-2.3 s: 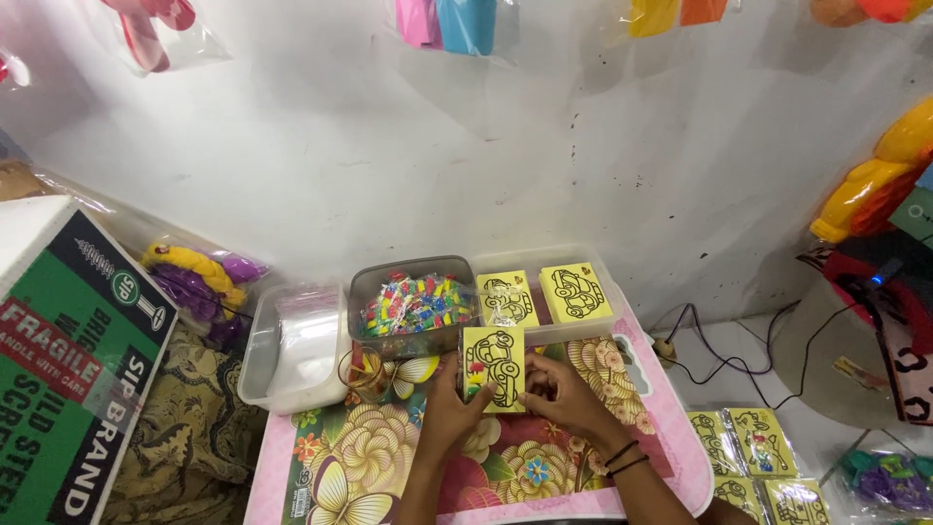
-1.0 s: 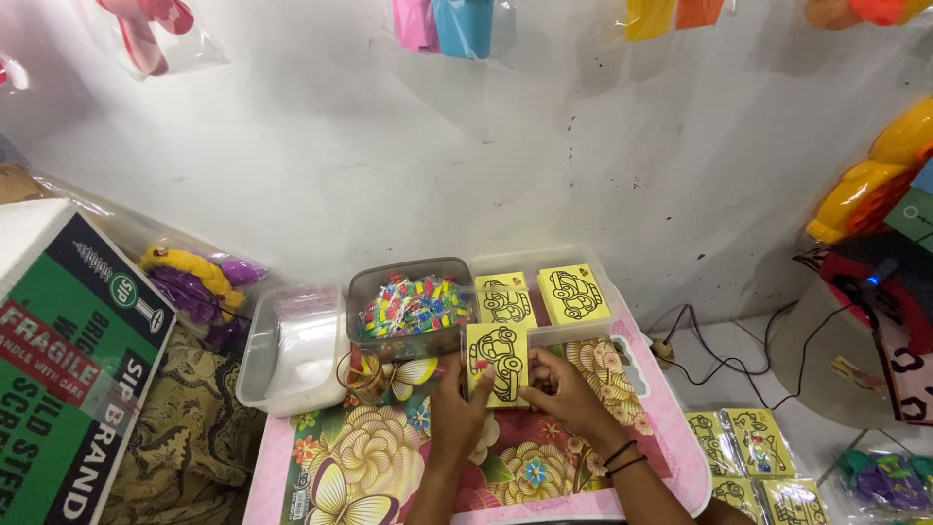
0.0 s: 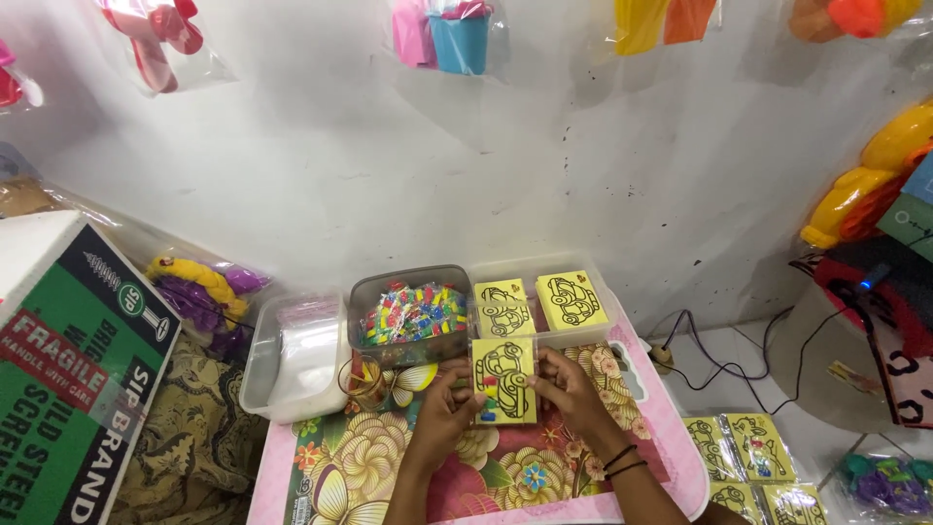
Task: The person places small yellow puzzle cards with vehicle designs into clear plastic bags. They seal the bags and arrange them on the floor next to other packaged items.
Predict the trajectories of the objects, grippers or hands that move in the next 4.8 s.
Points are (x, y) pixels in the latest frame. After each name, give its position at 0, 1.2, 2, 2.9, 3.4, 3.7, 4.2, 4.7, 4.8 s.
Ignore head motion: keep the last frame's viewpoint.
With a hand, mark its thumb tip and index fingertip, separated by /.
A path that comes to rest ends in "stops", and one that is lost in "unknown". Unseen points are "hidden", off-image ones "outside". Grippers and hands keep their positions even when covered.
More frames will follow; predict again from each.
bagged yellow car card with colorful pieces: (504, 381) (509, 411) stops
left hand: (482, 400)/(479, 375) (473, 386)/(472, 369) (471, 381)/(477, 380) (477, 383)/(482, 397) (472, 381)/(477, 394) (467, 378)/(475, 392) (473, 382)/(477, 384) stops

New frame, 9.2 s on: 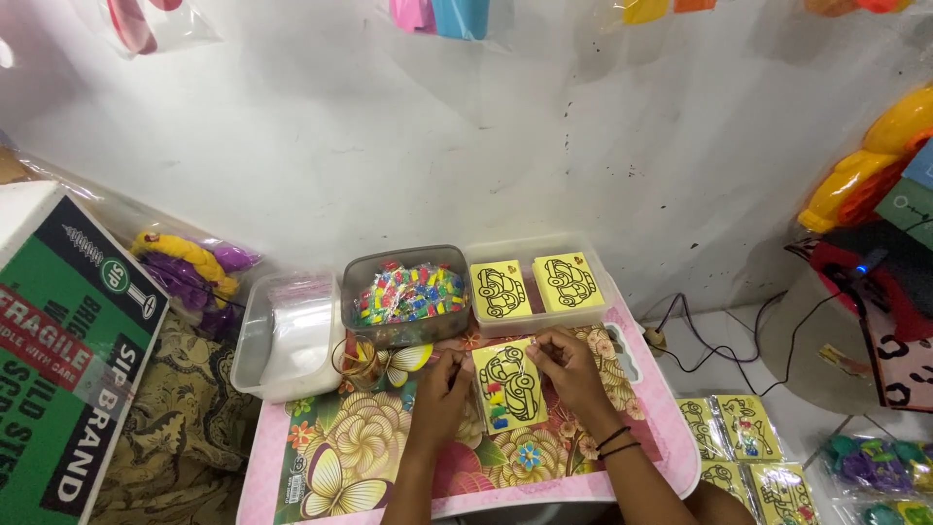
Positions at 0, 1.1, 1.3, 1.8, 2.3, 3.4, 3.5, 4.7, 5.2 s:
bagged yellow car card with colorful pieces: (509, 385) (897, 514) outside outside outside outside outside outside outside
left hand: (469, 367)/(475, 368) (459, 369)/(462, 351) (464, 367)/(464, 363) (438, 364)/(437, 355) (441, 362)/(438, 357) (438, 362)/(438, 360) (439, 363)/(439, 360) (456, 370)/(455, 364) (452, 373)/(452, 367)
right hand: (529, 353)/(532, 356) (928, 484)/(920, 481) outside outside outside outside outside outside outside

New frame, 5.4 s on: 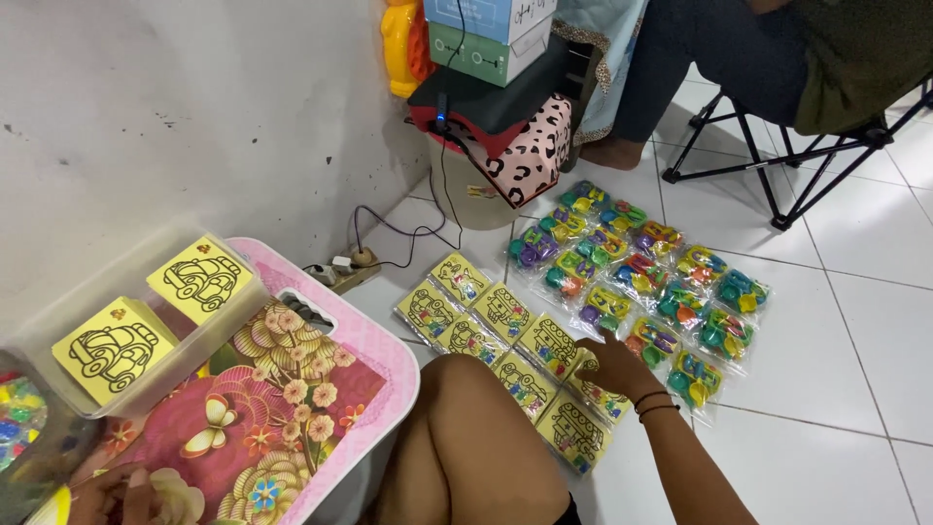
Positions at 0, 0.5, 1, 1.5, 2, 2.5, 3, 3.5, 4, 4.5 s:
clear plastic bag: hidden hidden hidden hidden hidden hidden outside outside (95, 443) (94, 474)
left hand: (136, 480)/(138, 476) (127, 503)/(133, 489) outside outside outside outside outside outside outside outside/(48, 521)
right hand: (579, 377)/(576, 344) (416, 368)/(399, 332) outside outside (119, 471)/(155, 455) (117, 454)/(151, 442) (109, 460)/(148, 450) (121, 452)/(150, 447) (155, 352)/(165, 403) (138, 430)/(127, 428)

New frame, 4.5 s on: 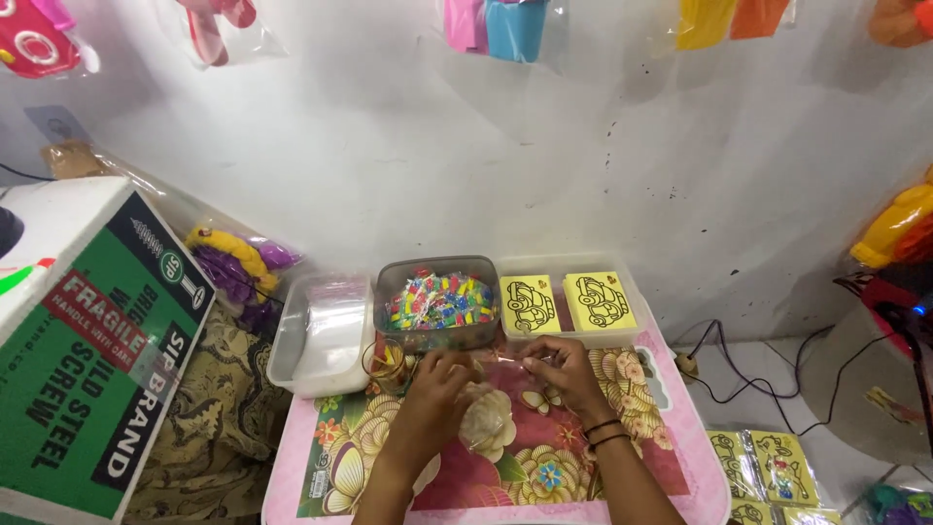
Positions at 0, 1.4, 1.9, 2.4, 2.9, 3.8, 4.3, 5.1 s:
clear plastic bag: (499, 373) (501, 368) (493, 372) (496, 371) (497, 369) (487, 358) stops
left hand: (475, 398)/(478, 383) (469, 371)/(466, 391) (466, 372)/(468, 379) (469, 375)/(473, 377) (470, 377)/(473, 377) (458, 368)/(464, 382) stops
right hand: (525, 366)/(520, 360) (541, 346)/(534, 349) (538, 351)/(526, 348) (542, 353)/(521, 344) (538, 356)/(516, 345) (571, 335)/(559, 342) (552, 322)/(568, 336) (551, 312)/(558, 323)

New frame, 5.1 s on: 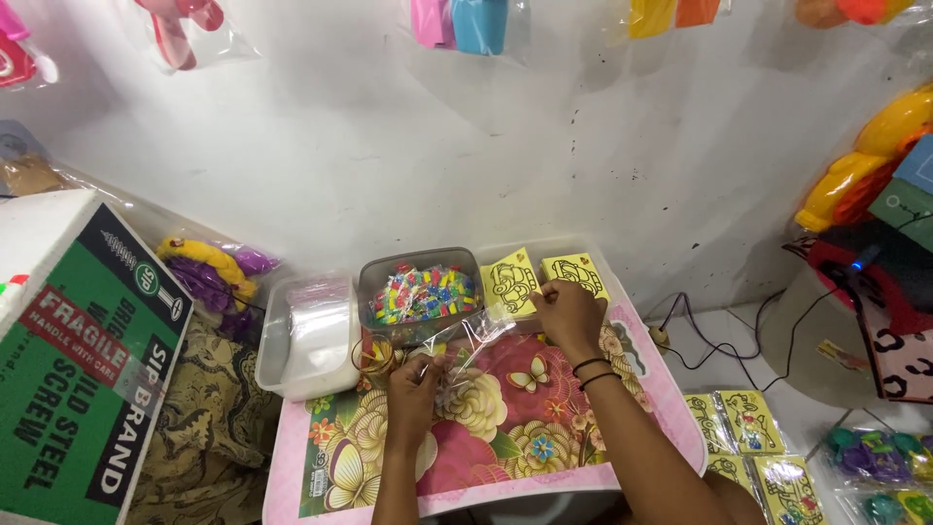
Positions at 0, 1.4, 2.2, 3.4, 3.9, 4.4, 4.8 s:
yellow card with car drawing: (512, 283) (546, 323) (546, 328) (531, 344) (522, 351) (514, 345) (502, 355)
clear plastic bag: (468, 347) (471, 348) (472, 350) (475, 361) (473, 364) (465, 369) (462, 372)
left hand: (441, 358)/(452, 367) (447, 358)/(454, 374) (451, 360)/(455, 380) (453, 363)/(458, 373) (461, 368)/(469, 369) (434, 356)/(457, 376) (436, 355)/(455, 359)
right hand: (531, 295)/(538, 304) (578, 313)/(572, 303) (578, 312)/(571, 304) (555, 321)/(547, 314) (525, 348)/(534, 316) (530, 343)/(540, 322) (530, 344)/(526, 329)

